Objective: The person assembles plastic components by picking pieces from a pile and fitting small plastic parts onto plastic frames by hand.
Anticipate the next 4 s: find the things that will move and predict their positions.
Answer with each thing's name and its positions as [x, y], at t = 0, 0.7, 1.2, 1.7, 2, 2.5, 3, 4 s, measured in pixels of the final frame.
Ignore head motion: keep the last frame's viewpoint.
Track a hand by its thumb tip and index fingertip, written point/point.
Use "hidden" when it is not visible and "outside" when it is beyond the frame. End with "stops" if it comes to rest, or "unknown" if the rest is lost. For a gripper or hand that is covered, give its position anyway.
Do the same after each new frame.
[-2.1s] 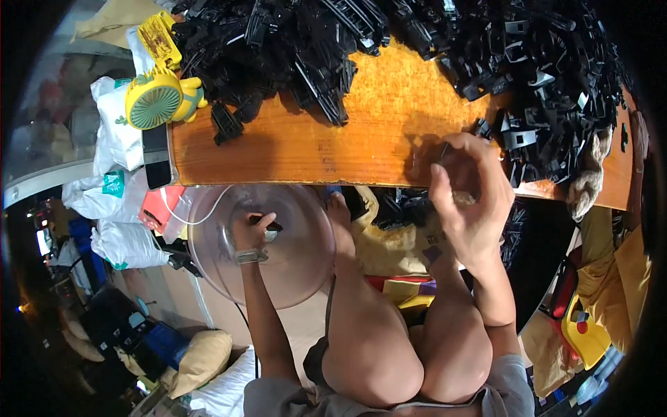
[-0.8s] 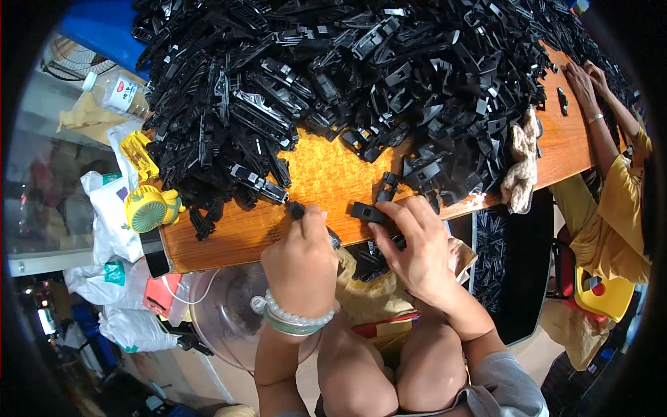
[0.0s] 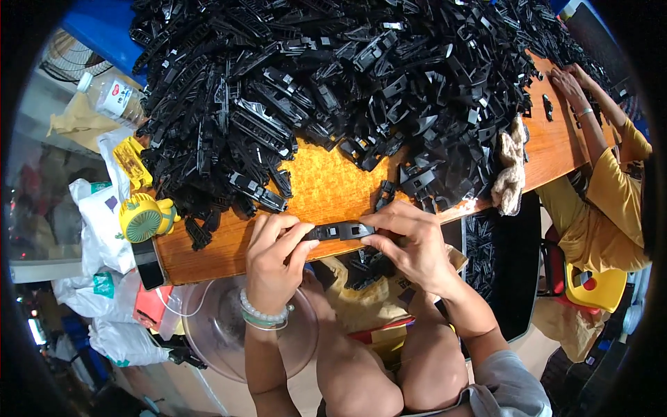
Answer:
small black plastic clip: [354, 229] [337, 232] hidden hidden hidden hidden hidden hidden
long black plastic frame: [257, 193] [257, 193] [263, 189] [314, 234] [320, 235] [321, 236] [327, 236] hidden
small black plastic clip: [385, 195] [385, 195] [383, 188] [339, 229] [348, 226] [342, 231] [354, 234] hidden
left hand: [311, 241]/[307, 227] [317, 243]/[314, 229] [241, 198]/[245, 172] [304, 245]/[305, 228] [301, 245]/[304, 229] [306, 245]/[309, 230] [307, 244]/[310, 229] [315, 219]/[314, 216]
right hand: [367, 240]/[366, 218] [350, 243]/[345, 222] [387, 202]/[373, 175] [346, 238]/[343, 213] [358, 238]/[354, 215] [351, 243]/[349, 220] [359, 247]/[358, 222] [380, 184]/[381, 170]

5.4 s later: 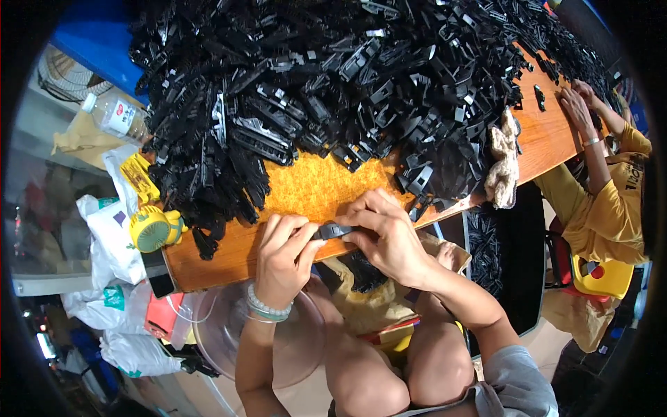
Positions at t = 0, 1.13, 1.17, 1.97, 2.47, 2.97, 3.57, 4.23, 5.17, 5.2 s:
long black plastic frame: hidden [322, 225] [321, 226] [335, 243] [334, 248] hidden hidden hidden hidden hidden
small black plastic clip: hidden [398, 217] [398, 216] [375, 211] [349, 246] hidden hidden hidden hidden hidden
long black plastic frame: hidden [328, 198] [328, 198] [328, 198] [328, 198] [334, 192] [330, 245] [326, 243] hidden hidden
small black plastic clip: hidden hidden hidden hidden hidden [379, 200] [357, 238] [342, 239] hidden hidden
long black plastic frame: hidden [293, 186] [293, 186] [293, 186] [293, 186] [293, 186] [293, 186] [293, 186] [317, 217] [315, 216]
left hand: [315, 240]/[311, 225] [316, 245]/[312, 234] [315, 242]/[309, 231] [323, 251]/[317, 237] [331, 252]/[327, 238] [331, 221]/[326, 202] [317, 254]/[315, 241] [316, 249]/[317, 239] [332, 243]/[324, 226] [330, 240]/[324, 224]
right hand: [353, 240]/[343, 222] [393, 222]/[398, 195] [396, 220]/[395, 197] [378, 227]/[378, 206] [363, 248]/[359, 230] [376, 209]/[383, 194] [368, 245]/[361, 222] [354, 249]/[347, 231] [365, 212]/[361, 182] [368, 210]/[367, 180]

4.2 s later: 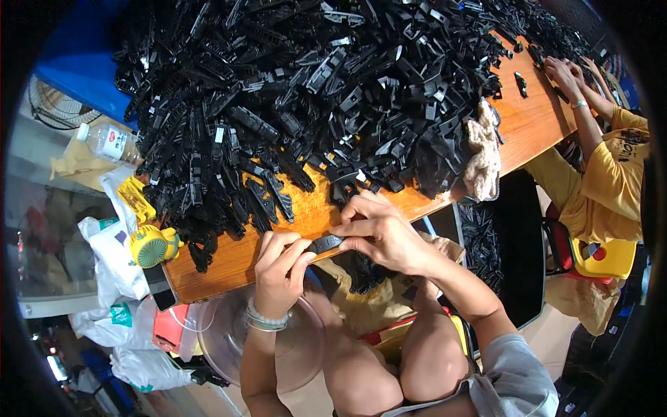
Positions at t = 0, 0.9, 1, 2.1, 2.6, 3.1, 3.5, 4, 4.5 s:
long black plastic frame: [278, 198] [304, 222] [302, 221] hidden hidden hidden hidden hidden hidden
long black plastic frame: hidden hidden hidden [263, 210] [282, 220] [311, 229] [318, 241] [316, 241] hidden
small black plastic clip: hidden hidden hidden hidden [348, 182] [356, 207] [341, 234] [332, 236] hidden
long black plastic frame: hidden hidden hidden hidden [256, 224] [256, 224] [256, 224] [256, 224] [283, 228]
left hand: [306, 253]/[305, 243] [320, 246]/[311, 230] [318, 243]/[311, 229] [269, 227]/[272, 214] [314, 245]/[298, 231] [289, 252]/[284, 239] [296, 253]/[301, 237] [300, 252]/[305, 235] [287, 246]/[275, 238]
right hand: [342, 250]/[333, 234] [350, 214]/[342, 186] [352, 212]/[347, 183] [350, 206]/[351, 193] [357, 195]/[355, 186] [351, 225]/[351, 204] [351, 242]/[346, 221] [347, 244]/[342, 228] [351, 191]/[349, 180]

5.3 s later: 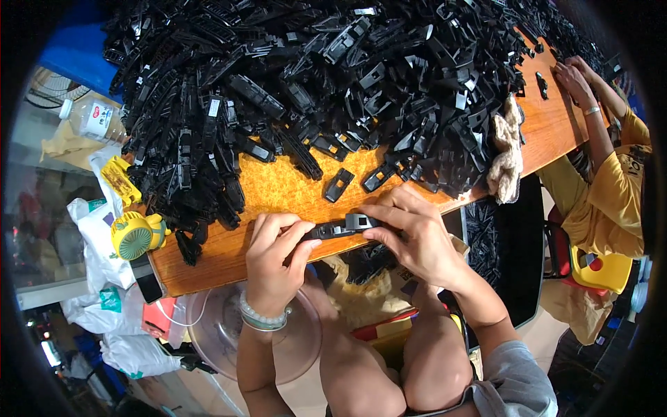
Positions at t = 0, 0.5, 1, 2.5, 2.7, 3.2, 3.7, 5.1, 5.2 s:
small black plastic clip: [361, 221] [344, 231] hidden hidden hidden hidden hidden hidden hidden
long black plastic frame: [301, 155] [301, 155] [299, 154] [312, 232] [310, 231] hidden hidden hidden hidden
small black plastic clip: [338, 185] [338, 185] [337, 186] [331, 228] [328, 226] hidden hidden hidden hidden
long black plastic frame: [253, 148] [253, 148] [253, 148] [253, 148] [253, 148] [256, 153] [305, 206] hidden hidden
small black plastic clip: hidden hidden hidden [380, 171] [380, 171] [375, 174] [364, 181] hidden hidden
left hand: [312, 240]/[309, 224] [318, 239]/[315, 225] [294, 182]/[307, 156] [304, 239]/[303, 225] [304, 238]/[303, 223] [244, 164]/[251, 141] [308, 235]/[303, 219] [255, 201]/[234, 194] [248, 195]/[231, 193]
right hand: [366, 234]/[363, 209] [353, 244]/[348, 219] [346, 204]/[334, 181] [341, 243]/[343, 220] [340, 236]/[337, 215] [392, 200]/[396, 186] [375, 195]/[380, 179] [333, 176]/[339, 159] [327, 161]/[331, 146]

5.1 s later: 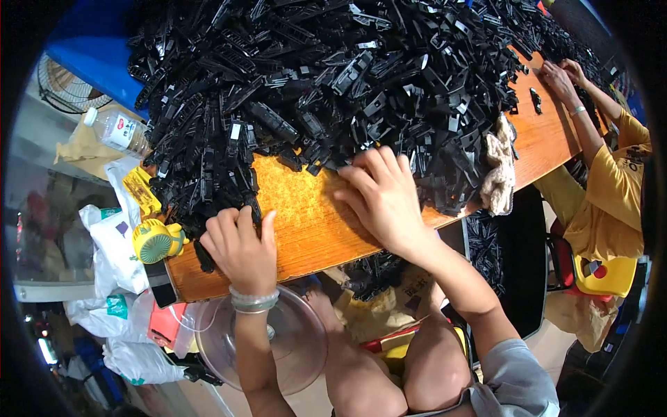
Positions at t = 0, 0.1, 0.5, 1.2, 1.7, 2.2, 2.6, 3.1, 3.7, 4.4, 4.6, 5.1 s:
beige cloth: [499, 167] [499, 167] [499, 167] [499, 167] [499, 167] [500, 158] [555, 172] [315, 187] [307, 178] [300, 170] stops
small black plastic clip: hidden hidden [349, 215] [355, 225] [342, 234] hidden hidden hidden hidden hidden hidden hidden
small black plastic clip: hidden hidden hidden hidden hidden hidden hidden hidden [356, 185] [351, 226] [351, 219] [369, 204]
left hand: [271, 216]/[252, 209] [264, 211]/[249, 208] [256, 212]/[242, 215] [312, 248]/[309, 235] [317, 246]/[313, 234] [350, 289]/[339, 271] [355, 292]/[340, 264] [330, 230]/[324, 194] [294, 189]/[291, 166] [267, 162]/[278, 130] [250, 155]/[263, 126] [276, 315]/[269, 298]
right hand: [341, 195]/[346, 179] [335, 181]/[339, 168] [345, 227]/[341, 203] [365, 234]/[358, 212] [353, 245]/[348, 221] [496, 176]/[510, 152] [569, 219]/[572, 180] [344, 234]/[334, 200] [360, 199]/[362, 182] [363, 231]/[349, 205] [366, 226]/[346, 205] [378, 211]/[366, 195]

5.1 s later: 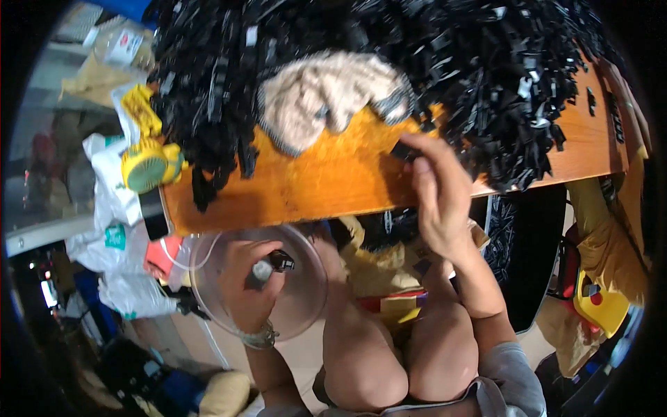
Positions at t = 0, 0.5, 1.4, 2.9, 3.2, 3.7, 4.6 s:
long black plastic frame: [278, 261] [266, 267] [291, 270] hidden hidden hidden hidden
long black plastic frame: hidden hidden hidden [254, 160] [281, 160] [334, 178] [344, 187]
small black plastic clip: hidden hidden hidden [471, 164] [410, 180] [387, 178] [376, 184]
left hand: [274, 265]/[268, 245] [270, 266]/[267, 264] [291, 276]/[285, 256] [270, 170]/[246, 165] [292, 173]/[293, 161] [312, 188]/[307, 170] [328, 194]/[328, 179]
right hand: [412, 162]/[402, 140] [404, 164]/[395, 138] [399, 171]/[406, 144] [452, 178]/[465, 172] [421, 179]/[413, 157] [382, 191]/[383, 152] [388, 196]/[388, 173]

